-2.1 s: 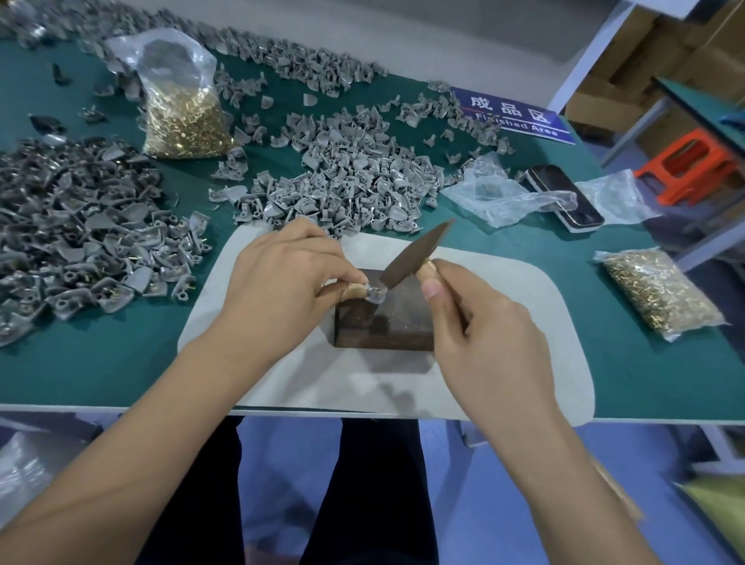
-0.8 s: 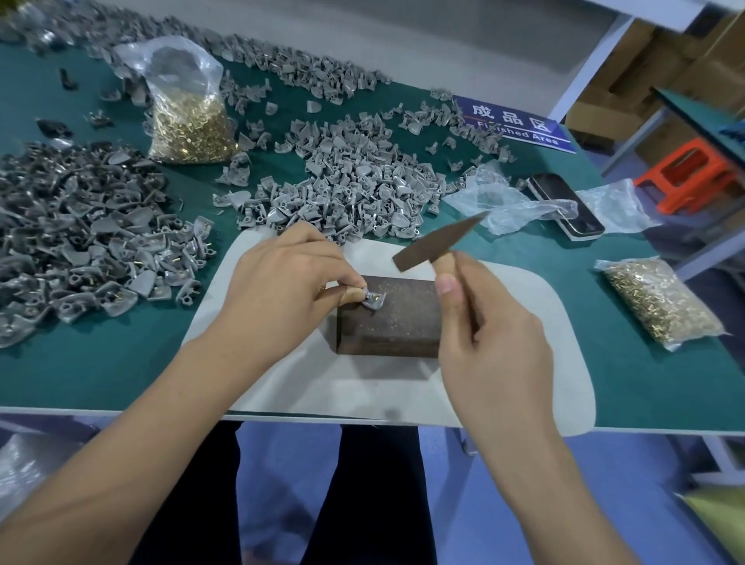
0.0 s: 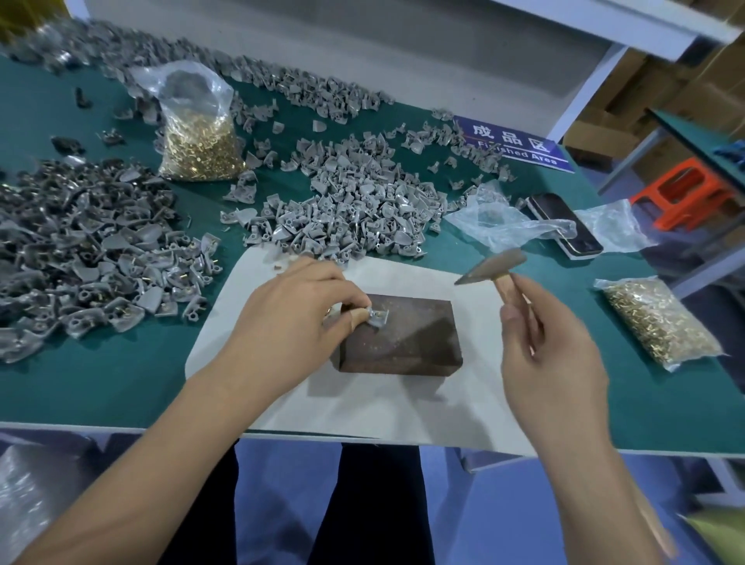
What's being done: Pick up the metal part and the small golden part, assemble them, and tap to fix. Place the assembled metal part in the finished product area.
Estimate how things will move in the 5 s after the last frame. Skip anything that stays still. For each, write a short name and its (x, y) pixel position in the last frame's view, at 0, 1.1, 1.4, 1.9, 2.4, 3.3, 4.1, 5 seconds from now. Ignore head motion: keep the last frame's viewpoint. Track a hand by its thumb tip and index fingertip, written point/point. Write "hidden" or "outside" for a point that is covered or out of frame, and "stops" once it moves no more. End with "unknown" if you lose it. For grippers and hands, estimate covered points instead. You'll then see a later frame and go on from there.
hammer with wooden handle: (494, 267) (445, 274) (505, 314) stops
small grey metal part: (377, 317) (377, 318) (378, 314) (379, 305) (379, 304) (405, 288) stops
small golden pin: hidden hidden (369, 327) hidden hidden hidden (402, 286) hidden
left hand: (367, 310)/(367, 306) (371, 306)/(367, 300) (370, 301)/(367, 299) (363, 304)/(362, 303) (362, 304)/(365, 302) (395, 289)/(393, 286) (395, 285)/(397, 280) (394, 285)/(398, 281)
right hand: (509, 307)/(504, 281) (456, 307)/(462, 277) (524, 358)/(511, 322) (368, 323)/(378, 326) (417, 304)/(417, 304) (420, 284)/(417, 276) (406, 286)/(405, 280) (406, 290)/(406, 285)

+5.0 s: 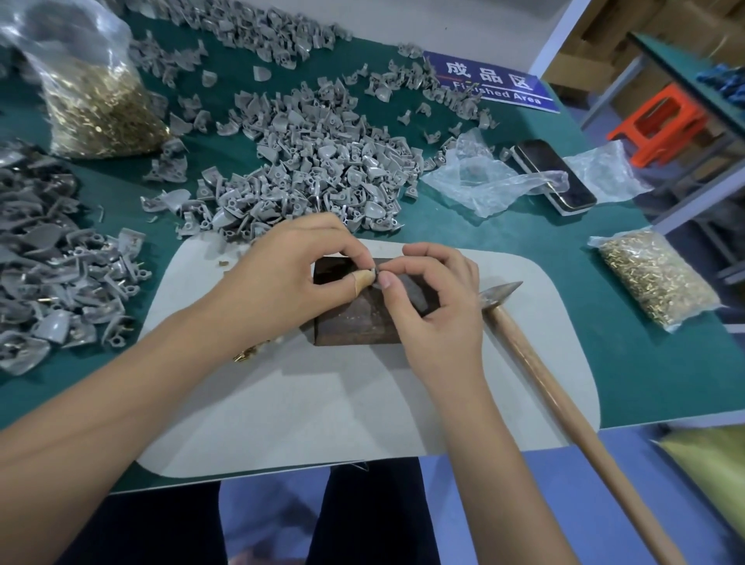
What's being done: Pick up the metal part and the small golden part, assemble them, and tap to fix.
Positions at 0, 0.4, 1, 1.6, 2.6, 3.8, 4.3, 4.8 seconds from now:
hammer with wooden handle: (492, 298) (492, 298) (492, 298) (492, 298) (492, 298) (447, 251) (408, 246) (436, 209)
right hand: (383, 277)/(383, 272) (385, 276)/(386, 274) (387, 274)/(381, 266) (386, 273)/(388, 264) (384, 274)/(375, 273) (465, 293)/(459, 285) (432, 277)/(424, 254) (455, 255)/(445, 232)

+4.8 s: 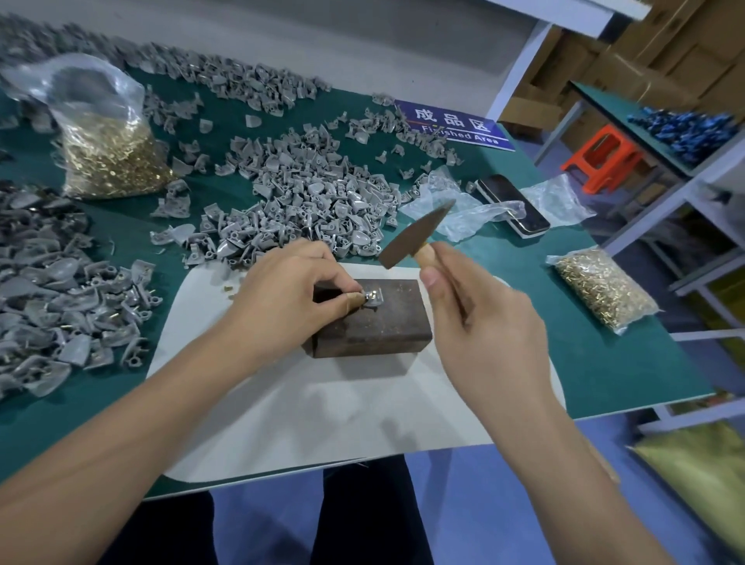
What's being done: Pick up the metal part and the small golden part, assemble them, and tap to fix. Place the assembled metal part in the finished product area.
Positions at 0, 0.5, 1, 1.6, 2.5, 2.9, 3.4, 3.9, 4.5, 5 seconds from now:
hammer with wooden handle: (416, 235) (406, 267) (400, 269) (445, 282) stops
small grey metal part: (372, 297) (371, 298) (370, 299) (373, 299) (182, 276) (69, 289) hidden hidden hidden hidden
left hand: (363, 296)/(361, 295) (363, 296)/(360, 293) (363, 294)/(359, 293) (362, 297)/(362, 294) (174, 291)/(173, 279) (56, 324)/(37, 296) (203, 300)/(212, 285) (232, 276)/(232, 276) (228, 290)/(235, 276) (246, 291)/(243, 289)
right hand: (433, 272)/(424, 254) (431, 289)/(420, 286) (424, 292)/(419, 283) (469, 324)/(464, 298) (193, 282)/(190, 276) (83, 277)/(79, 276) (299, 261)/(294, 269) (302, 253)/(296, 270) stops

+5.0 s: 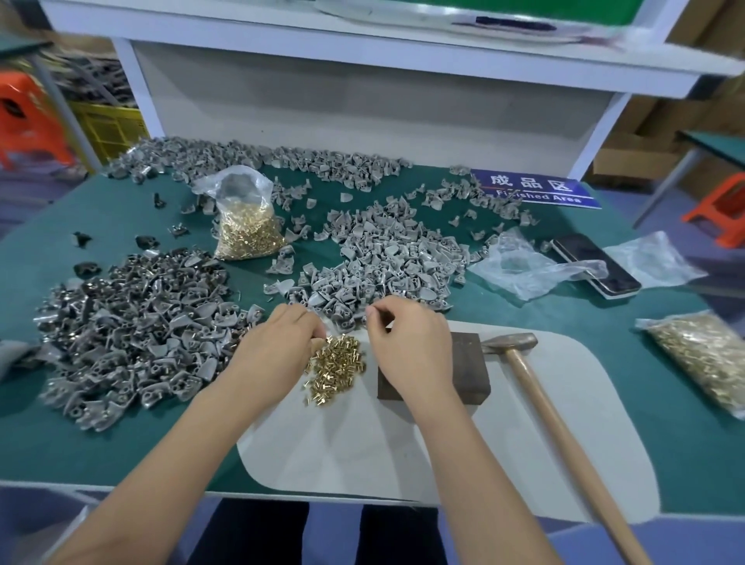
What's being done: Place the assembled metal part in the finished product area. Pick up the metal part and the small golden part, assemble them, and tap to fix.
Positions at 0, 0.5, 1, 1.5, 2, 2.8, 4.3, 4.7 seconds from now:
small grey metal part: hidden hidden hidden hidden hidden (335, 303) (405, 318) (416, 349)
small golden pin: hidden (359, 302) (371, 301) (394, 290) (394, 291) (387, 295) (420, 305) hidden
left hand: (326, 334)/(324, 332) (352, 299)/(363, 307) (357, 292)/(366, 296) (342, 315)/(343, 289) (334, 306)/(338, 289) (334, 320)/(337, 294) (390, 314)/(393, 313) (414, 346)/(414, 342)
right hand: (373, 304)/(370, 318) (366, 308)/(365, 298) (380, 297)/(372, 298) (399, 287)/(392, 291) (402, 288)/(395, 292) (391, 294)/(386, 299) (427, 304)/(423, 309) (419, 342)/(419, 342)

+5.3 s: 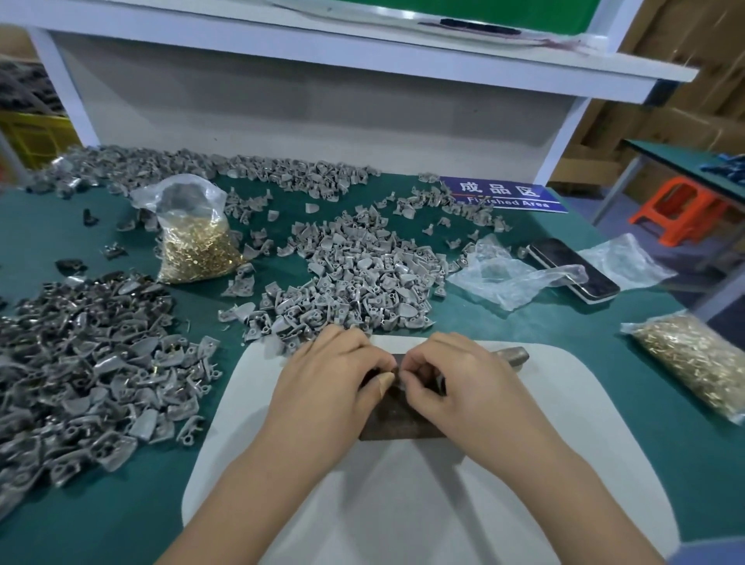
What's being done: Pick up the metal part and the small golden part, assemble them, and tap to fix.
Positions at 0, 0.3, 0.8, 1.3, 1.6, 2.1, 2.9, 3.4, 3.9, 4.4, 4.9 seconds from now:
hammer with wooden handle: (509, 358) (509, 358) (509, 358) (509, 358) (509, 358) (509, 358) (501, 363) (452, 338) (444, 339) (437, 349) (437, 349)
right hand: (400, 374)/(404, 377) (401, 369)/(404, 371) (406, 377)/(408, 379) (403, 363)/(400, 362) (405, 364)/(402, 373) (415, 379)/(411, 387) (526, 401)/(537, 397) (481, 372)/(472, 380) (470, 366)/(457, 348) (464, 377)/(449, 353) (462, 375)/(451, 355)

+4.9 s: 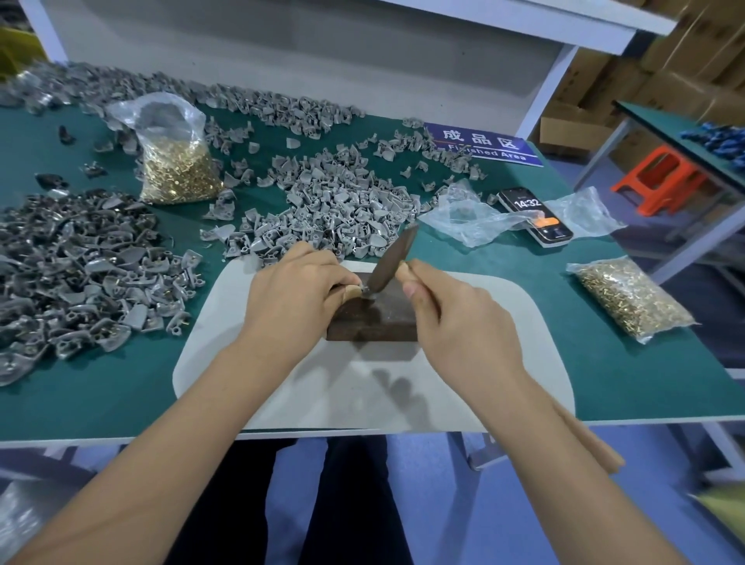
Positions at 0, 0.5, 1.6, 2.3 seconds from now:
hammer with wooden handle: (392, 259) (390, 262) (460, 283) (457, 282)
small grey metal part: (368, 292) (368, 295) (370, 294) (343, 282)
left hand: (361, 287)/(357, 287) (360, 288)/(355, 288) (363, 285)/(357, 287) (335, 288)/(335, 283)
right hand: (411, 281)/(405, 267) (410, 279)/(402, 269) (487, 327)/(470, 287) (352, 286)/(343, 281)

